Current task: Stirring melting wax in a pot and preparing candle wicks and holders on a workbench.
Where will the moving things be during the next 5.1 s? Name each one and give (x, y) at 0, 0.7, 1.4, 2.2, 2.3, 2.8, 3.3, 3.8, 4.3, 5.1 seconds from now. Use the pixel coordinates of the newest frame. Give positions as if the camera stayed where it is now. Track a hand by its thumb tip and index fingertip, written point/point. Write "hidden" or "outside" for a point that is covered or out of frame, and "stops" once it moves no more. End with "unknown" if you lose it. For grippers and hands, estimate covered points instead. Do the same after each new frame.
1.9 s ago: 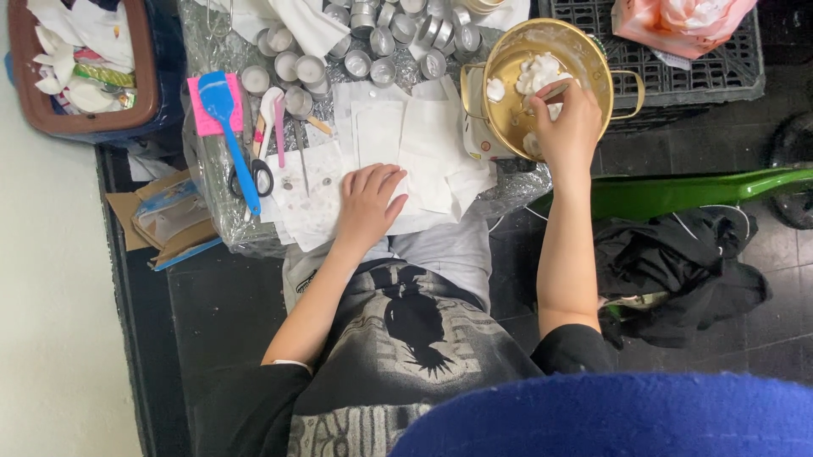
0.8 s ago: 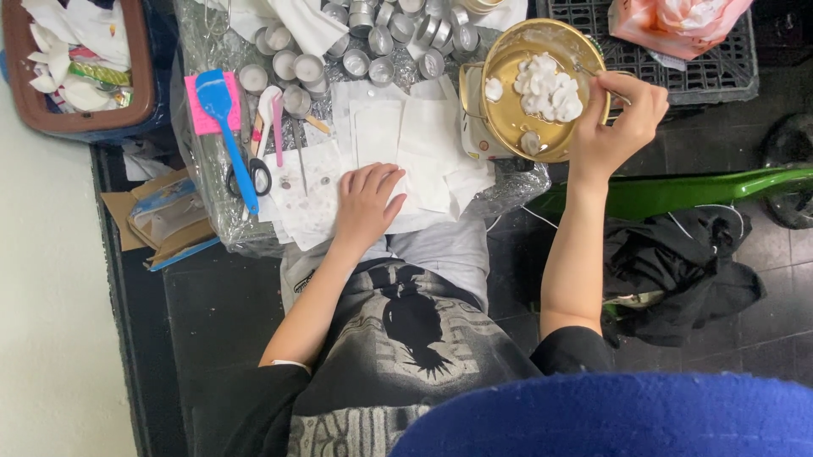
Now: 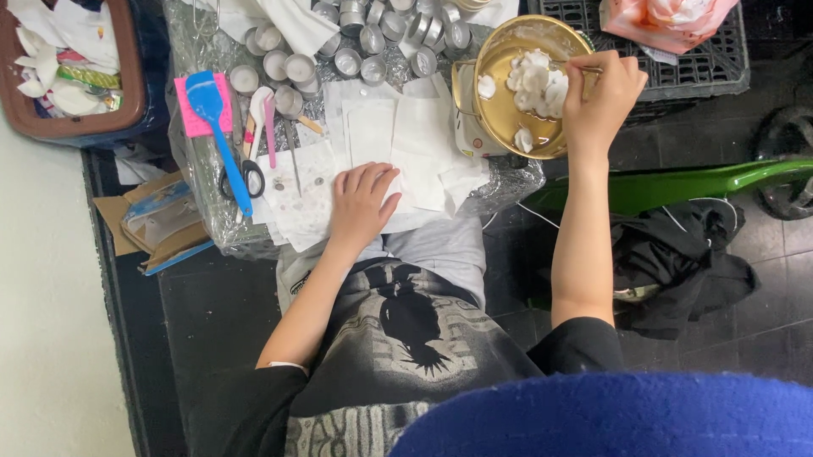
metal tweezers: (577, 70) (613, 70) (631, 94) (632, 90) (633, 90) (454, 153) (334, 146) (347, 147) (341, 152) (347, 147)
small round metal wick tab: hidden (581, 74) (593, 97) (594, 93) (595, 94) (424, 152) (315, 157) (325, 157) (317, 162) (324, 153)
right hand: (569, 68)/(576, 68) (621, 69)/(632, 74) (627, 89)/(637, 92) (629, 82)/(639, 88) (630, 81)/(641, 88) (459, 147)/(470, 148) (328, 152)/(334, 146) (342, 153)/(346, 143) (340, 154)/(342, 146) (352, 150)/(354, 143)

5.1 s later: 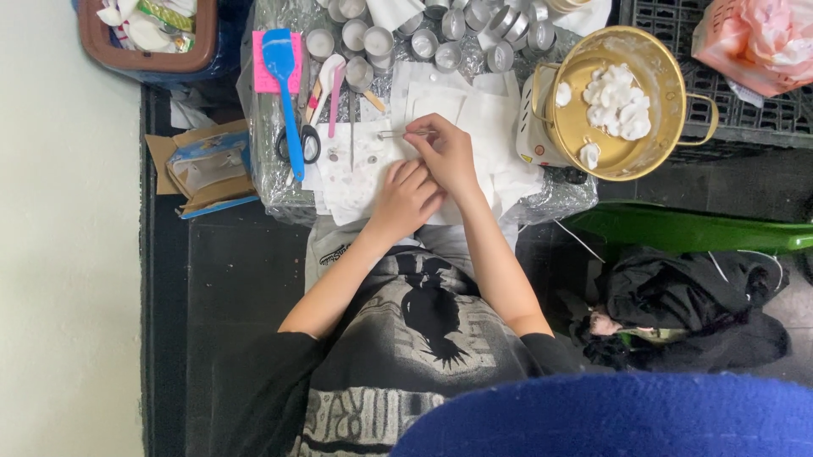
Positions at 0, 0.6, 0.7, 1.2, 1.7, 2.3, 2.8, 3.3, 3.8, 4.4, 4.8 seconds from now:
metal tweezers: (405, 133) (411, 138) (414, 138) (405, 142) (402, 143) (415, 145) (416, 148) (402, 146) (402, 143) (461, 161) (525, 197)
slim metal hand tool: (352, 136) (354, 123) (352, 128) (360, 155) (358, 155) (353, 153) (349, 145) (353, 142) (351, 138) hidden hidden
left hand: (439, 193)/(436, 177) (353, 138)/(347, 139) (348, 144)/(344, 147) (344, 172)/(339, 170) (343, 171)/(339, 168) (335, 161)/(330, 155) (328, 155)/(328, 144) (335, 152)/(331, 144) (331, 148)/(327, 141) (323, 116)/(320, 113) (335, 122)/(332, 119)
right hand: (410, 137)/(413, 130) (411, 142)/(417, 135) (413, 142)/(419, 135) (400, 146)/(406, 142) (399, 149)/(406, 145) (418, 148)/(424, 141) (420, 154)/(426, 147) (399, 152)/(403, 144) (406, 151)/(411, 143) (462, 166)/(468, 160) (522, 201)/(532, 191)

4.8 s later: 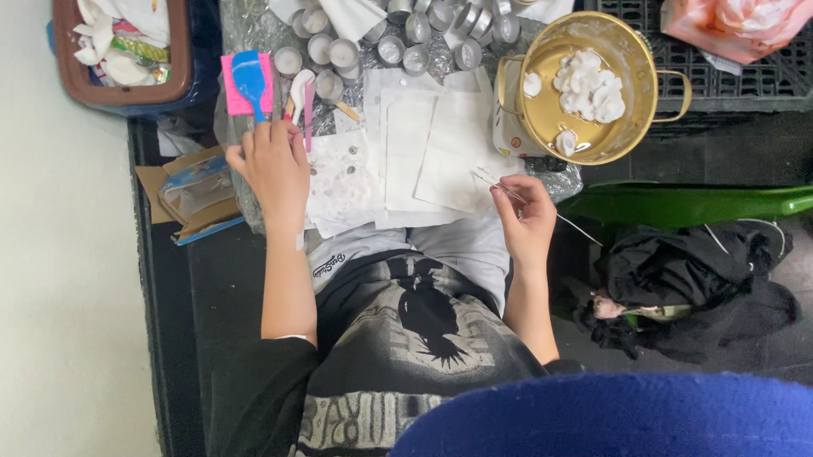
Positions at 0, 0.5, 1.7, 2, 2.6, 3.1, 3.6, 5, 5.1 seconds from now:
metal tweezers: (499, 185) (598, 131) (601, 123) (617, 94) (591, 95) (599, 106) (616, 110) (586, 101) (583, 106)
clump of white wax pieces: (588, 86) (588, 86) (578, 92) (577, 90) (558, 96) (545, 104) (568, 105) (554, 116) (553, 118)
left hand: (299, 135)/(295, 133) (339, 155)/(333, 149) stops
right hand: (497, 190)/(505, 179) (604, 138)/(616, 128) (603, 129)/(611, 119) (621, 104)/(630, 93) (584, 98)/(596, 89) (600, 109)/(609, 102) (620, 114)/(628, 107) (582, 105)/(593, 96) (580, 110)/(589, 99)

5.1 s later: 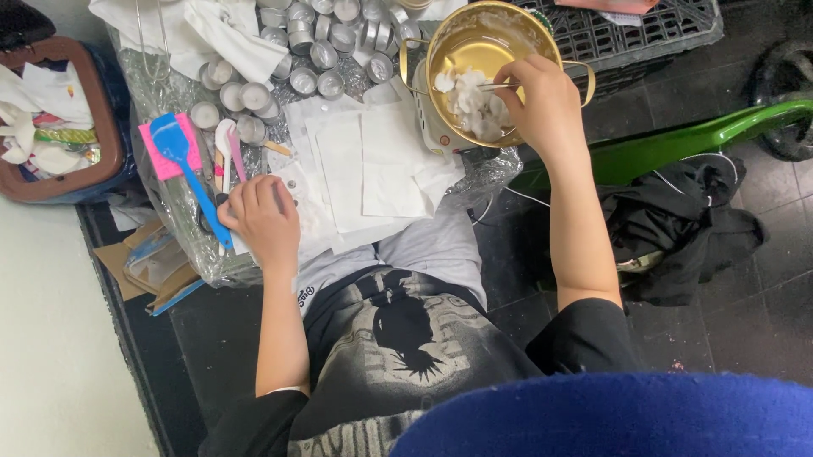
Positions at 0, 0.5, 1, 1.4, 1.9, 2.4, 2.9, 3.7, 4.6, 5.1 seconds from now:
metal tweezers: (499, 86) (525, 111) (526, 70) (515, 100) (491, 113) (500, 82) (479, 82) (463, 89) (470, 90) (509, 96)
clump of white wax pieces: (478, 104) (482, 106) (482, 94) (479, 92) (473, 90) (485, 68) stops
left hand: (280, 182)/(276, 181) (280, 182)/(276, 181) (281, 181)/(276, 181) (280, 183)/(276, 182) (419, 153)/(413, 115) (430, 143)/(427, 127) (431, 143)/(427, 129) (431, 143)/(427, 129) (431, 145)/(429, 127) (428, 154)/(424, 111)
right hand: (498, 91)/(503, 79) (529, 114)/(534, 104) (528, 75)/(535, 66) (520, 105)/(524, 92) (493, 116)/(495, 105) (500, 87)/(506, 77) (477, 87)/(479, 80) (474, 84)/(474, 80) (480, 86)/(482, 81) (514, 96)/(520, 94)

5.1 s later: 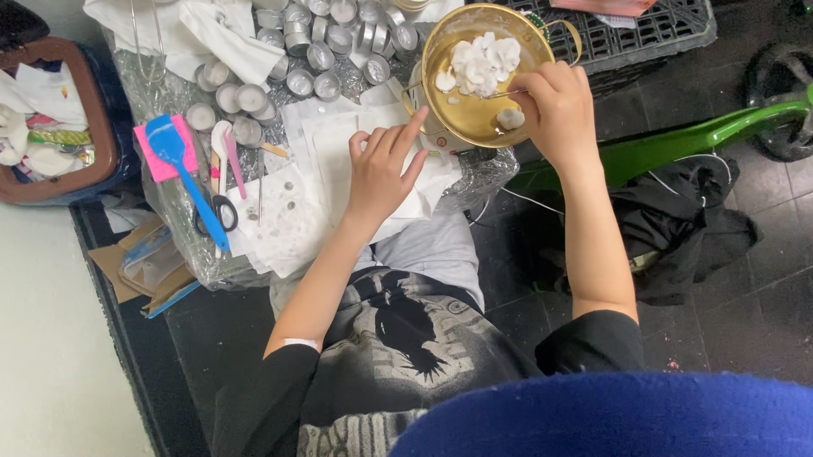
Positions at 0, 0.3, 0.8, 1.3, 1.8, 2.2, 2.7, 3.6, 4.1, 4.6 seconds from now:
metal tweezers: (506, 94) (504, 95) (499, 97) (513, 97) (492, 105) (499, 102) (530, 82) (328, 189) (324, 195) (480, 180)
slim metal hand tool: (259, 193) (259, 193) (259, 193) (259, 193) (259, 193) (251, 186) (253, 189) (243, 190) (247, 188) (256, 182)
small round metal wick tab: hidden hidden (471, 111) (471, 111) (473, 113) (478, 109) (500, 84) (305, 196) (302, 204) (306, 207)
left hand: (425, 152)/(421, 109) (370, 176)/(355, 143) (262, 201)/(254, 187) (273, 202)/(266, 187) (273, 203)/(266, 189) (265, 204)/(257, 192) stops
right hand: (511, 93)/(517, 91) (512, 96)/(516, 97) (505, 97)/(512, 99) (525, 97)/(530, 96) (501, 100)/(503, 98) (513, 98)/(517, 97) (540, 88)/(541, 83) (341, 185)/(342, 182) (339, 196)/(337, 190) (476, 186)/(482, 175)

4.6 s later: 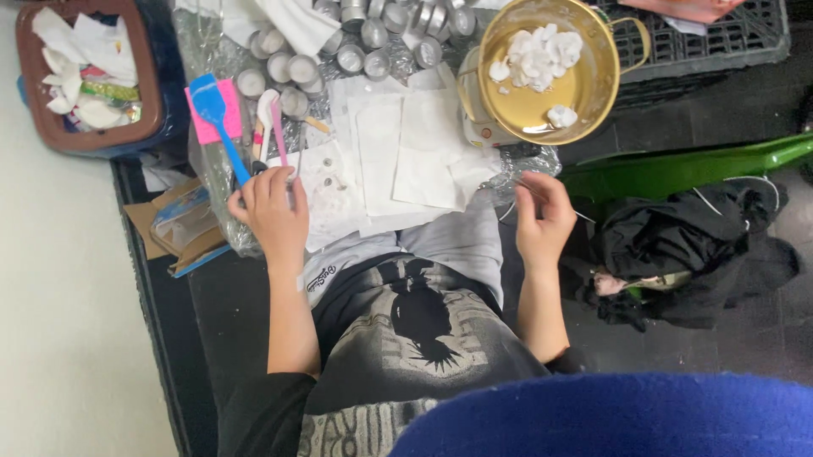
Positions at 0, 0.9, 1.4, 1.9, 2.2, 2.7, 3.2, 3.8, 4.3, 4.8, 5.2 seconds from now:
metal tweezers: (521, 183) (576, 94) (560, 62) (590, 58) (582, 70) (572, 82) (560, 87) (566, 75) (575, 64) (554, 55) (571, 45)
clump of white wax pieces: (544, 57) (544, 57) (536, 69) (537, 88) (535, 89) (532, 92) (527, 94) (531, 95) (530, 92) (527, 89) (523, 90)
left hand: (298, 182)/(291, 172) (411, 217)/(407, 192) stops
right hand: (516, 189)/(524, 178) (592, 94)/(595, 92) (564, 63)/(569, 59) (600, 62)/(604, 57) (594, 74)/(599, 68) (574, 86)/(575, 84) (573, 79)/(571, 82) (586, 75)/(584, 71) (597, 62)/(597, 62) (572, 54)/(572, 53) (589, 45)/(587, 44)

